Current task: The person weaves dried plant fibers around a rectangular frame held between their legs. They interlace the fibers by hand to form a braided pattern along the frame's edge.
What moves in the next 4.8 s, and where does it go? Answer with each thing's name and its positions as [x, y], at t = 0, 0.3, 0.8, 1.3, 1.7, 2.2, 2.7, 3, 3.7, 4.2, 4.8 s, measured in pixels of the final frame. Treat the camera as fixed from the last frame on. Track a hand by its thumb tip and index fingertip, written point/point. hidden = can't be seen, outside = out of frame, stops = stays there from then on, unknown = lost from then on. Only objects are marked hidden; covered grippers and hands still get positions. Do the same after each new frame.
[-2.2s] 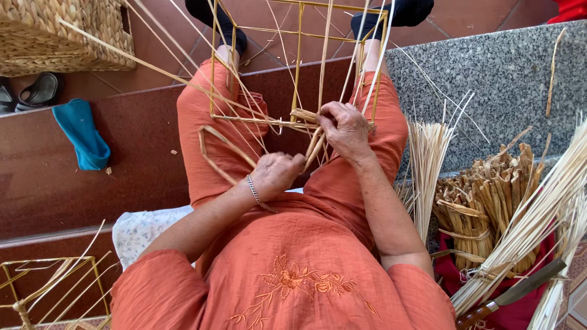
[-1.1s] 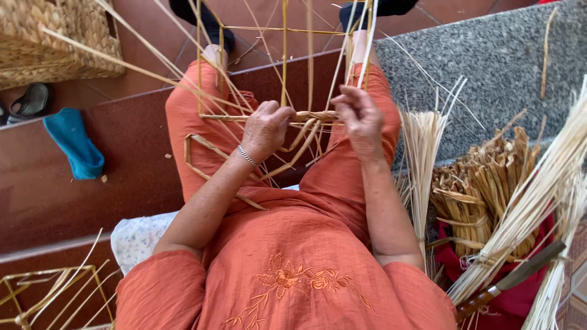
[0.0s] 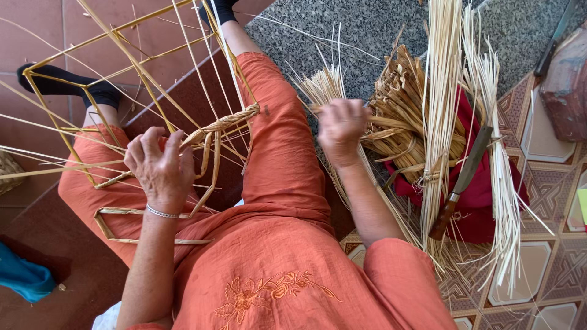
yellow rectangular wire basket frame: [151, 96] [142, 86] [153, 82] [149, 78] [154, 80] [159, 78] [153, 80] [152, 78] [155, 78] [156, 79] [160, 81]
long bent dried fiber strand: [151, 213] [132, 207] [141, 202] [131, 201] [126, 202] [136, 200] [138, 197] [15, 147] [53, 105] [29, 150] [73, 146]
thick dried fiber strand: [371, 119] [292, 149] [1, 247] [135, 172] [134, 171] [137, 168] [125, 171] [120, 172] [129, 195] [185, 200] [134, 245]
left hand: [188, 143]/[184, 135] [175, 150]/[181, 137] outside [191, 128]/[185, 126] [211, 121]/[205, 119] [213, 119]/[208, 118] [204, 147]/[202, 148] [177, 128]/[174, 120] [172, 109]/[183, 111] [185, 125]/[159, 94] [202, 145]/[202, 143]
right hand: [321, 106]/[323, 111] [186, 157]/[184, 151] [226, 105]/[220, 96] [215, 114]/[212, 110] [217, 119]/[213, 115] [215, 109]/[213, 106] [207, 115]/[194, 111] [201, 118]/[201, 114] [207, 117]/[203, 110] [202, 123]/[200, 126] [202, 112]/[203, 113]

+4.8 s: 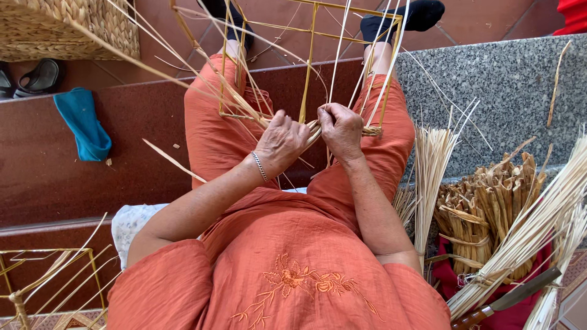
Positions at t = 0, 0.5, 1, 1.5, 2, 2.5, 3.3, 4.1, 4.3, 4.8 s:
long bent dried fiber strand: [216, 73] [199, 99] [192, 87] [192, 89] [199, 92] [209, 111] [210, 108] [217, 99] [222, 96] [252, 111]
thick dried fiber strand: [197, 177] [255, 167] [215, 93] [230, 35] [364, 42] [333, 60] [263, 106] [186, 104] [196, 83] [223, 81]
left hand: [299, 133]/[299, 131] [264, 133]/[259, 124] [261, 107]/[265, 100] [297, 91]/[303, 82] [307, 91]/[301, 86] [291, 122]/[287, 114] [248, 125]/[246, 128] [190, 114]/[200, 120] [256, 147]/[255, 141] [261, 106]/[256, 98]
right hand: [322, 108]/[322, 110] [325, 106]/[323, 96] [310, 120]/[313, 113] [315, 103]/[318, 97] [313, 110]/[310, 109] [316, 111]/[313, 101] [374, 122]/[387, 109] [303, 119]/[309, 114] [307, 110]/[310, 103] [308, 118]/[305, 111]

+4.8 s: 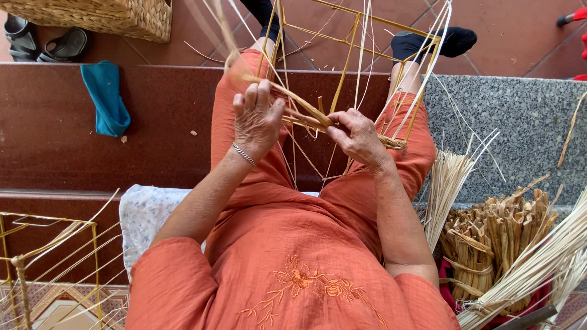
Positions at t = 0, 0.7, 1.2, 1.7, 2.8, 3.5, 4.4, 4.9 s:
long bent dried fiber strand: [275, 112] [218, 114] [234, 128] [224, 168] [225, 141] [224, 139] [220, 134] [215, 132]
thick dried fiber strand: [252, 79] [207, 79] [233, 140] [240, 154] [222, 103] [219, 110] [221, 124] [212, 141]
thin pale reed strip: hidden hidden hidden [296, 120] [244, 105] [271, 79] [375, 27] outside
left hand: [285, 108]/[281, 100] [193, 102]/[163, 74] [288, 133]/[291, 126] [274, 153]/[273, 145] [314, 121]/[316, 103] [286, 129]/[279, 126] [315, 125]/[307, 111] [301, 122]/[290, 122]
right hand: [329, 127]/[328, 120] [323, 120]/[325, 116] [328, 120]/[326, 115] [327, 118]/[324, 114] [319, 120]/[318, 116] [325, 109]/[324, 110] [325, 110]/[326, 108] [324, 99]/[326, 90]

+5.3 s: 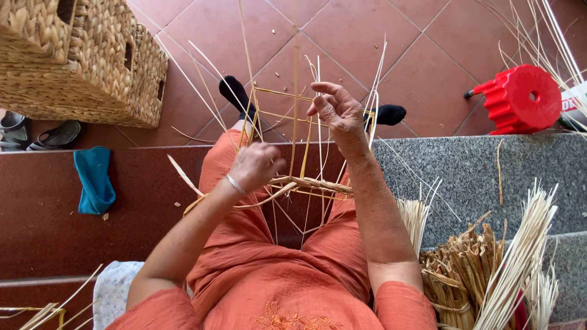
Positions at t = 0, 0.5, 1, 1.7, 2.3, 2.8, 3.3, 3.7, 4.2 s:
thin pale reed strip: [295, 82] [312, 53] [321, 72] [330, 85] [330, 87] [308, 145] [294, 138] [293, 137] [290, 144]
left hand: [283, 162]/[274, 160] [290, 35]/[287, 14] outside [368, 5]/outside outside unknown
right hand: [317, 101]/[316, 88] [304, 103]/[300, 96] [339, 68]/[335, 59] outside outside [491, 88]/[488, 88] [458, 137]/[449, 127] [290, 197]/[291, 190] [290, 217]/[292, 217]

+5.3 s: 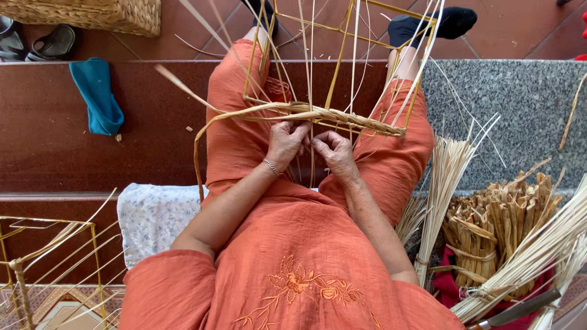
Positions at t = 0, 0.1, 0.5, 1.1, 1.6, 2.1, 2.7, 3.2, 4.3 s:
left hand: [309, 123]/[311, 130] [310, 123]/[312, 130] [309, 125]/[311, 122] [307, 123]/[312, 127] [307, 133]/[306, 136] [309, 154]/[311, 154] [295, 142]/[298, 146] [296, 146]/[296, 149] [298, 145]/[304, 152]
right hand: [315, 141]/[314, 142] [314, 140]/[313, 141] [315, 137]/[314, 137] [315, 148]/[315, 143] [323, 143]/[322, 146] [318, 158]/[316, 159] [323, 154]/[318, 157] [336, 149]/[331, 155] [358, 152]/[346, 152]

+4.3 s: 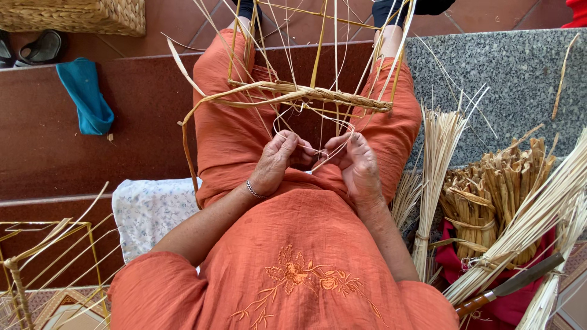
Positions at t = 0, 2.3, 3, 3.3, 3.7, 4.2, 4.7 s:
yellow rectangular wire basket frame: [320, 48] [320, 48] [287, 24] [291, 7] [325, 19] [320, 21] [320, 16]
long bent dried fiber strand: [204, 95] [204, 95] [204, 95] [186, 63] [217, 105] [203, 104] [182, 32]
thick dried fiber strand: [203, 100] [203, 100] [203, 100] [244, 82] [209, 120] [202, 108] [211, 47]
thin pale reed strip: [290, 55] outside [97, 110] [121, 92] stops
left hand: [292, 136]/[299, 143] outside [46, 102]/[29, 104] [243, 82]/[238, 69] [275, 106]/[273, 103] [262, 111]/[261, 106] [280, 85]/[278, 81]
right hand: [354, 140]/[341, 140] [332, 150]/[333, 144] [348, 99]/[343, 94] [344, 65]/[343, 55] [312, 75]/[316, 75] [307, 75]/[298, 67] [304, 81]/[301, 76]

